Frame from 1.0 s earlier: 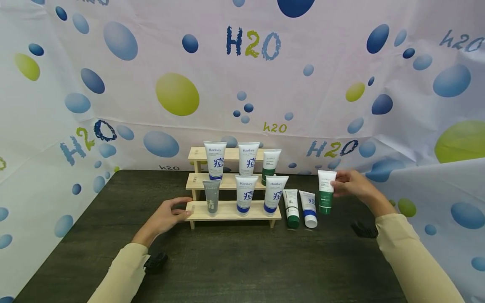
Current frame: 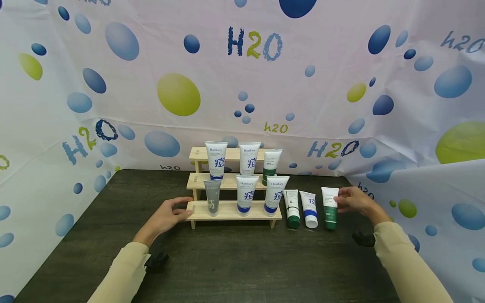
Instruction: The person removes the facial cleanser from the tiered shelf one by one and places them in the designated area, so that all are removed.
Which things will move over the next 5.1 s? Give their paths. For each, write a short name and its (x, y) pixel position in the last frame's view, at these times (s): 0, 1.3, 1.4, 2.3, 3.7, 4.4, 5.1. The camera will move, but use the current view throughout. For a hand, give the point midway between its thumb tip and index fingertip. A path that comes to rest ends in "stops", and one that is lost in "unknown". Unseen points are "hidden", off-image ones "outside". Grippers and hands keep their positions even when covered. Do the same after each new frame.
right hand: (334, 200) (334, 200) (335, 201) (336, 204) (291, 165) (276, 159) (278, 159)

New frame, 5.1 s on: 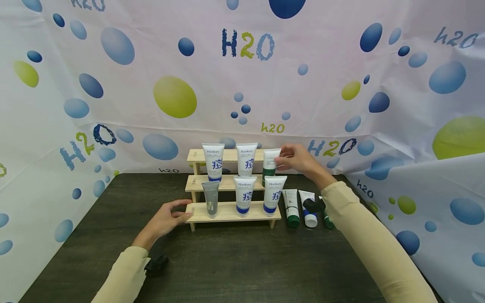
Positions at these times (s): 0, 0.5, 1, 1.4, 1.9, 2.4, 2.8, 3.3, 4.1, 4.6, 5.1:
green and white cleanser tube: (270, 167) (284, 161) (296, 163) (304, 167) (313, 172) (323, 178) (330, 181) (332, 185) (343, 194) (350, 204) (351, 210)
right hand: (275, 159) (289, 154) (302, 154) (308, 157) (317, 162) (327, 167) (334, 171) (337, 174) (348, 184) (354, 194) (356, 199)

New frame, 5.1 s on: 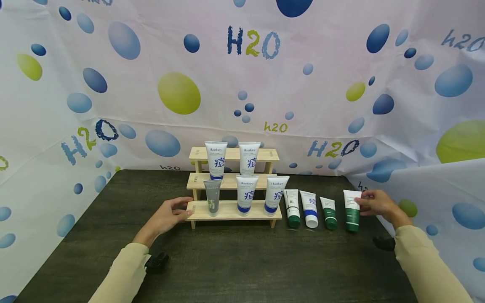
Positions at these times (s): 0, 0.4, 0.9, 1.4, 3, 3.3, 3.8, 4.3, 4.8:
right hand: (357, 201) (355, 202) (352, 206) (352, 207) (357, 198) (347, 188) (320, 170) (297, 162) (278, 159)

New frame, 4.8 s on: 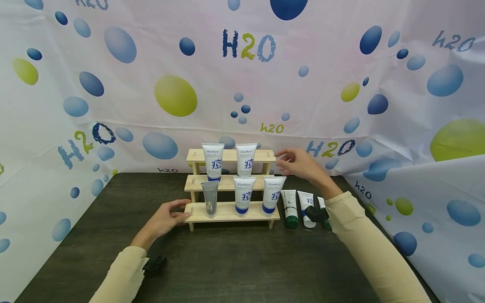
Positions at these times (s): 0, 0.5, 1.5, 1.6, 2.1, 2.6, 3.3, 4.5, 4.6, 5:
white and blue cleanser tube: (246, 163) (246, 163) (245, 163) (245, 163) (246, 163) (246, 163) (246, 161) (270, 143) (274, 141) (291, 139)
right hand: (275, 160) (258, 160) (246, 162) (246, 161) (246, 162) (246, 161) (247, 158) (271, 139) (275, 137) (291, 135)

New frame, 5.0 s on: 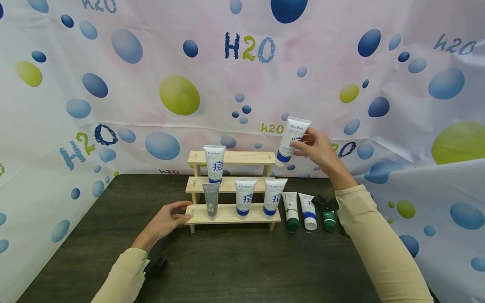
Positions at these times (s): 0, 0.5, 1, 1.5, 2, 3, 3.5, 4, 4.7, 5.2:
white and blue cleanser tube: (292, 141) (310, 147) (324, 159) (342, 171) (357, 185) (368, 205) (367, 213) (361, 216) (361, 219) (363, 219)
right hand: (293, 137) (310, 141) (325, 152) (345, 164) (362, 177) (371, 198) (371, 205) (369, 210) (362, 212) (361, 212)

